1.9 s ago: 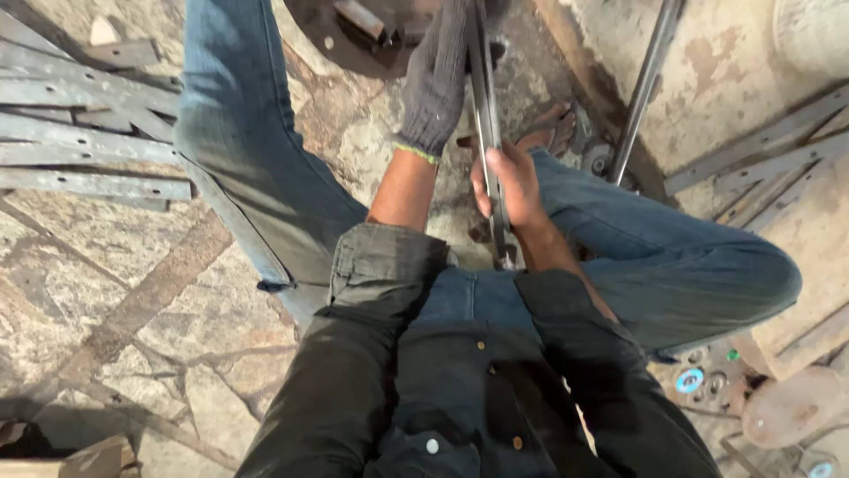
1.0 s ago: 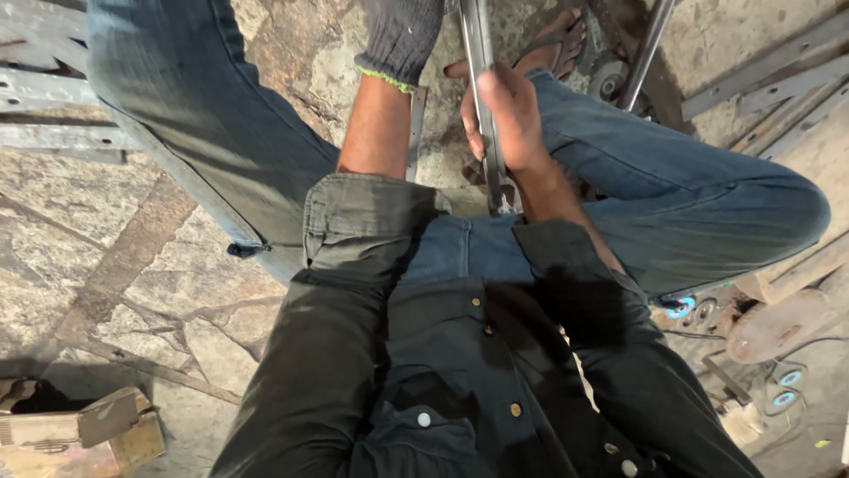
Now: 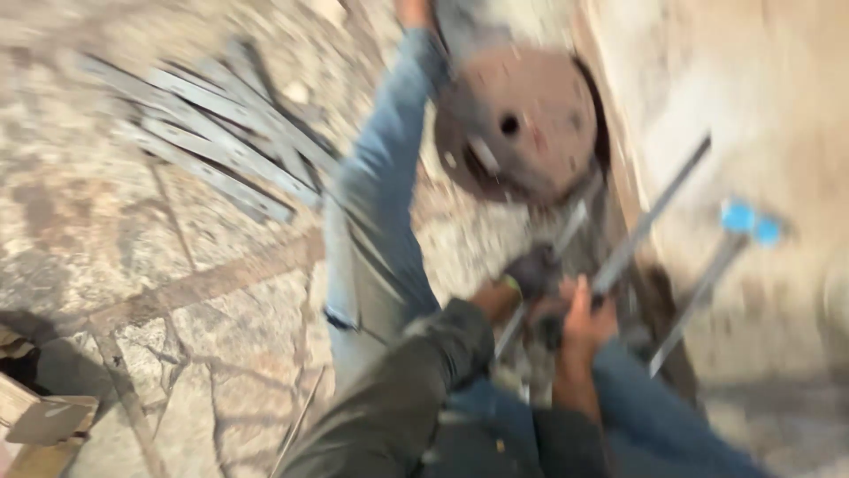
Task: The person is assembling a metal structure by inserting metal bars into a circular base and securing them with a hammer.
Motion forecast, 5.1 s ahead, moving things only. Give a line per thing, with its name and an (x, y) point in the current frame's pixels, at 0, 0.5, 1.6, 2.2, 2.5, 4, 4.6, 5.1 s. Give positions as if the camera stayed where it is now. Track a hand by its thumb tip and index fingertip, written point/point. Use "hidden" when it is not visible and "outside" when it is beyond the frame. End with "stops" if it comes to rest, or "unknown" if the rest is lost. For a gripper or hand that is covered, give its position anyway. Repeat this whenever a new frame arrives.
flat steel strip with holes: (639, 232) (621, 209) (606, 251) (651, 186) (640, 218) (627, 223) (639, 223) (670, 240)
thin square steel rod: (544, 272) (552, 251) (579, 246) stops
blue-headed hammer with steel handle: (712, 275) (712, 275) (712, 275) (734, 273) (696, 289) (728, 237) (723, 273) (796, 318)
left hand: (562, 260)/(548, 253) (559, 274)/(548, 273) (569, 200)/(571, 183) (603, 237)/(570, 217) (584, 258)/(573, 234) (575, 261)/(556, 262) (551, 287)/(543, 286) (623, 274)/(621, 301)
right hand: (582, 282)/(580, 282) (572, 266)/(574, 265) (654, 306)/(676, 290) (688, 301)/(717, 303) (649, 301)/(679, 316) (700, 230)/(672, 246) (684, 266)/(686, 284) (685, 283)/(695, 275)

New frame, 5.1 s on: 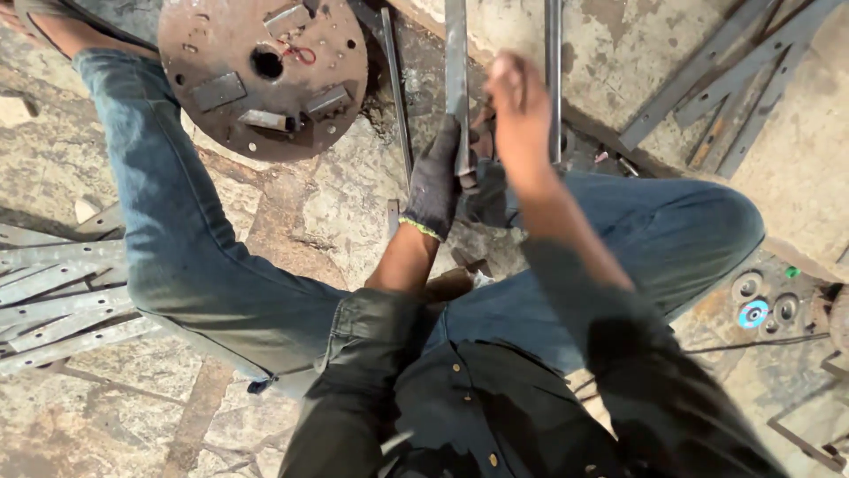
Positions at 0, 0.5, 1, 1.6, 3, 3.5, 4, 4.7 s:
flat steel strip with holes: (456, 53) (456, 60) (454, 63) (464, 55) (434, 69) (437, 65) (443, 60) (457, 65)
left hand: (450, 123)/(475, 142) (455, 129)/(472, 108) (451, 128)/(470, 109) (467, 134)/(479, 107) (435, 124)/(457, 111) (432, 106)/(466, 108) (433, 107)/(468, 119) (435, 151)/(412, 161)
right hand: (502, 78)/(509, 59) (456, 139)/(457, 109) (453, 140)/(454, 113) (469, 134)/(474, 102) (439, 145)/(448, 121) (444, 144)/(454, 119) (471, 132)/(472, 115) (456, 129)/(451, 128)

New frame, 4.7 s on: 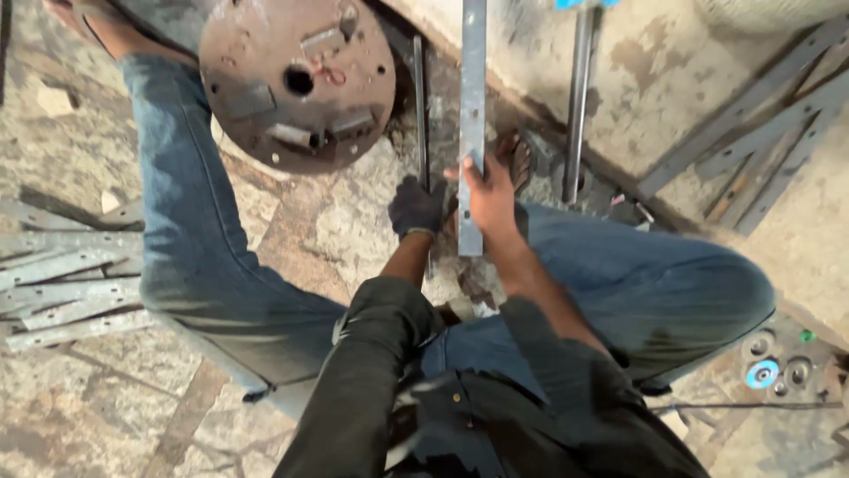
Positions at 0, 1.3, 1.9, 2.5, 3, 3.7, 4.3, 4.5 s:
flat steel strip with holes: (472, 100) (446, 111) (406, 146) (408, 147) (407, 150) (432, 127) (408, 138) (406, 141)
thin square steel rod: (423, 153) (382, 161) (386, 174) (390, 174) (391, 175) (373, 164) (387, 166) (391, 167)
left hand: (443, 177)/(420, 185) (389, 156)/(396, 155) (378, 134)/(382, 139) (381, 140)/(387, 137) (379, 136)/(387, 138) (361, 137)/(368, 139) (374, 137)/(379, 145) (381, 141)/(385, 138)
right hand: (466, 159)/(461, 158) (444, 189)/(455, 194) (412, 193)/(429, 204) (410, 193)/(428, 203) (408, 192)/(425, 198) (437, 181)/(426, 158) (416, 186)/(425, 192) (413, 190)/(424, 196)

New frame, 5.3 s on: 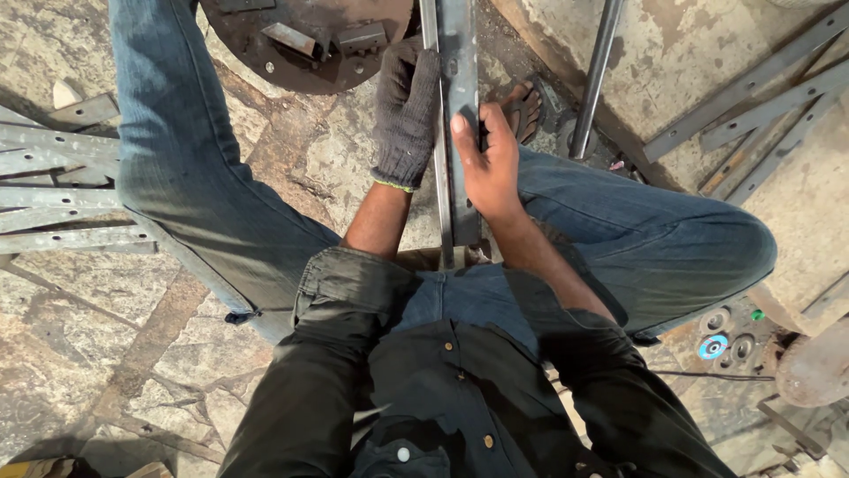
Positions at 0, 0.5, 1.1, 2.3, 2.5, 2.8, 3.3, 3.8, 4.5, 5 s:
flat steel strip with holes: (460, 69) (459, 72) (484, 87) (383, 64) (386, 58) (378, 60) (380, 62) (372, 44) (387, 44) (390, 45)
blue-headed hammer with steel handle: (605, 40) (605, 40) (605, 40) (605, 40) (624, 3) (610, 8) (453, 16) (403, 49) (408, 52) (404, 30)
left hand: (429, 60)/(432, 66) (433, 61)/(436, 59) (442, 114)/(429, 117) (405, 96)/(409, 125) (405, 93)/(411, 120) (397, 88)/(405, 116) (394, 79)/(404, 103) (398, 92)/(405, 117) (402, 86)/(410, 109) (402, 60)/(401, 75)
right hand: (457, 121)/(463, 132) (457, 121)/(463, 133) (477, 120)/(482, 127) (579, 43)/(617, 24) (605, 60)/(629, 52) (596, 56)/(609, 60) (447, 81)/(449, 86) (425, 108)/(437, 124) (422, 104)/(437, 118) (421, 74)/(444, 63)

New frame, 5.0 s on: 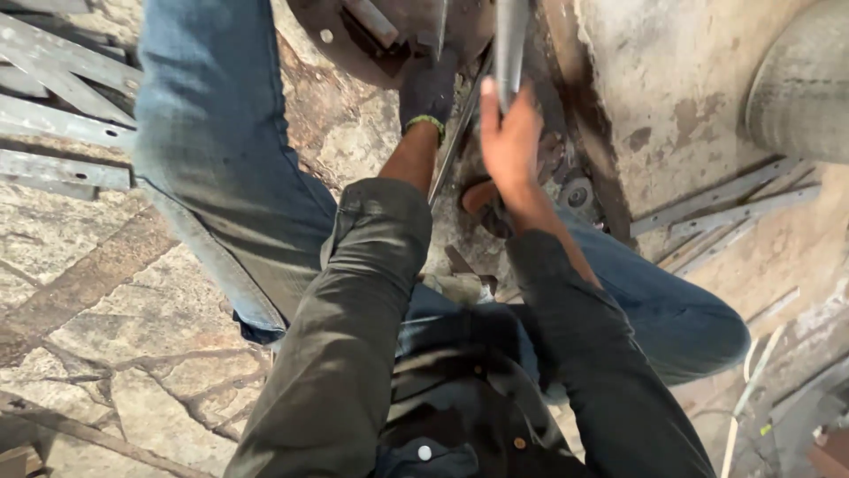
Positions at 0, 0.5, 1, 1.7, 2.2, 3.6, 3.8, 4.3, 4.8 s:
flat steel strip with holes: (440, 20) (434, 23) (446, 22) outside outside (589, 84) (593, 94) (662, 134) (646, 128)
thin square steel rod: (464, 117) (464, 117) (464, 117) (464, 117) (464, 117) (464, 117) (471, 86) (504, 111) (575, 128)
blue-headed hammer with steel handle: (511, 33) (641, 60) (505, 70) (519, 28) (609, 101) (657, 128) stops
left hand: (451, 45)/(436, 57) (440, 92)/(431, 116) (445, 105)/(434, 120) (440, 84)/(434, 110) (458, 70)/(414, 67) (473, 136)/(446, 122) (456, 125)/(443, 118) (496, 136)/(490, 132) (594, 119)/(616, 64)
right hand: (495, 84)/(518, 81) (549, 124)/(547, 119) (479, 126)/(490, 139) (489, 80)/(499, 101) (597, 99)/(588, 110) (576, 110)/(559, 127) (577, 120)/(563, 133) (623, 170)/(617, 171) (605, 177)/(600, 175)

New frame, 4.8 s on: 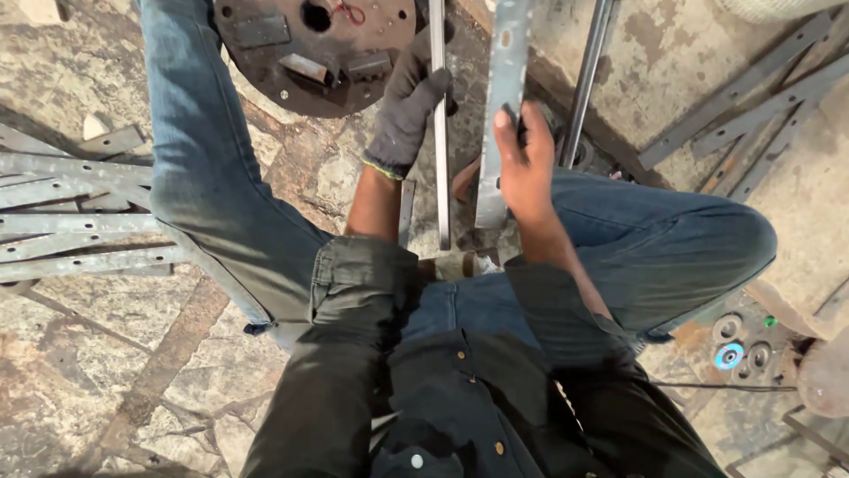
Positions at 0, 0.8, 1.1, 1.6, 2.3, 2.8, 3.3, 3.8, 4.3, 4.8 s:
flat steel strip with holes: (507, 66) (466, 80) (466, 82) (467, 85) (466, 87) (467, 85) (464, 85) (466, 86) (458, 92) (396, 95)
thin square steel rod: (439, 93) (444, 102) (445, 104) (445, 106) (444, 108) (445, 106) (443, 106) (444, 107) (424, 127) (420, 86)
left hand: (449, 80)/(449, 35) (444, 57)/(447, 57) (443, 58)/(448, 54) (447, 63)/(450, 61) (426, 62)/(438, 57) (429, 62)/(440, 57) (429, 63)/(439, 58) (437, 67)/(446, 59) (431, 140)/(421, 140) (391, 125)/(403, 131)
right hand: (497, 118)/(499, 119) (460, 126)/(466, 133) (457, 126)/(465, 129) (457, 127)/(462, 125) (457, 127)/(463, 130) (458, 129)/(462, 132) (457, 128)/(460, 130) (461, 128)/(464, 134) (453, 129)/(459, 136) (400, 119)/(412, 118)

